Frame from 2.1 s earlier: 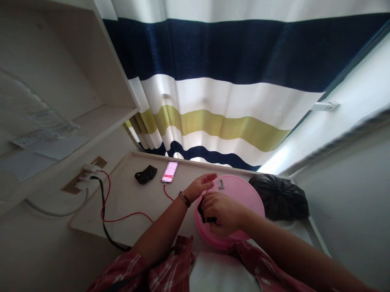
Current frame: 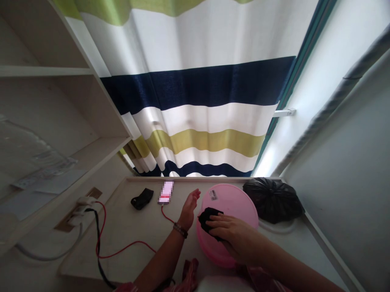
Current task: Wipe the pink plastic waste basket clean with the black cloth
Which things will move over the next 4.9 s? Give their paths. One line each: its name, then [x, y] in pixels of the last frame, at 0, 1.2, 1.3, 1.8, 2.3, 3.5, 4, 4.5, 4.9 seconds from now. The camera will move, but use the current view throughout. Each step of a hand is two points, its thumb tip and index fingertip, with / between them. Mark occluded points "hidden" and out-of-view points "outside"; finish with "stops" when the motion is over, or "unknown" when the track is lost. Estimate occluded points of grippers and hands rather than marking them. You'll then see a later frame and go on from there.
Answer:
black cloth: [210, 221] [221, 189] [217, 193] [229, 230] [249, 209] [248, 209] [221, 205] [253, 211] [230, 187]
left hand: [195, 196]/[199, 190] [212, 199]/[212, 189] stops
right hand: [223, 241]/[206, 235] [225, 199]/[216, 193] [221, 205]/[212, 199] [246, 254]/[228, 250] [260, 223]/[248, 218] [258, 220]/[246, 219] [225, 225]/[212, 222] [262, 221]/[251, 224] [229, 201]/[219, 195]

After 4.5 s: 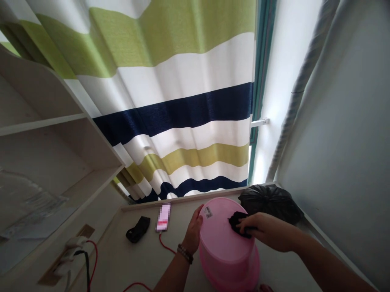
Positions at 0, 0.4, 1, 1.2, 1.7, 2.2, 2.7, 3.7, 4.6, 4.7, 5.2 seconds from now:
black cloth: [239, 223] [219, 201] [216, 244] [233, 236] [222, 209] [217, 244] [235, 215] [207, 215] [235, 216] [230, 210] [207, 218]
right hand: [249, 232]/[240, 237] [220, 216]/[211, 211] [232, 261]/[219, 266] [245, 246]/[235, 249] [223, 221]/[215, 218] [230, 262]/[219, 266] [242, 233]/[231, 228] [209, 229]/[201, 222] [240, 223]/[232, 218] [234, 218]/[227, 211] [209, 233]/[201, 226]

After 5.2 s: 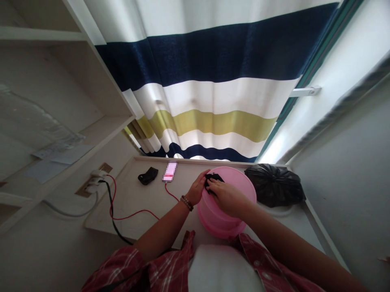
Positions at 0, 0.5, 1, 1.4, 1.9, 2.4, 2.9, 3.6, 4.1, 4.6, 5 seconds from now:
black cloth: [213, 181] [241, 203] [235, 187] [235, 187] [227, 175] [221, 204] [236, 183] [212, 197] [246, 190] [219, 178] [221, 208]
right hand: [213, 193]/[206, 187] [246, 208]/[236, 205] [239, 197]/[228, 189] [239, 194]/[230, 191] [225, 183]/[218, 177] [229, 214]/[216, 211] [238, 190]/[229, 184] [216, 210]/[206, 207] [251, 196]/[242, 197] [220, 185]/[213, 178] [232, 218]/[217, 214]

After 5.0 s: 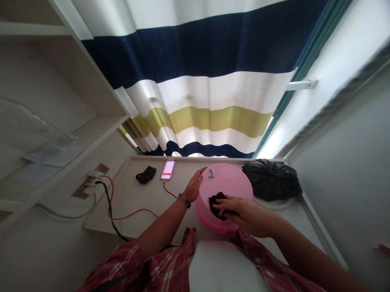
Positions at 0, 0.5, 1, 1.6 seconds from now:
black cloth: [218, 205] [239, 177] [210, 177] [240, 198]
right hand: [228, 215]/[214, 211] [244, 185]/[236, 184] [210, 184]/[204, 177] [247, 205]/[236, 198]

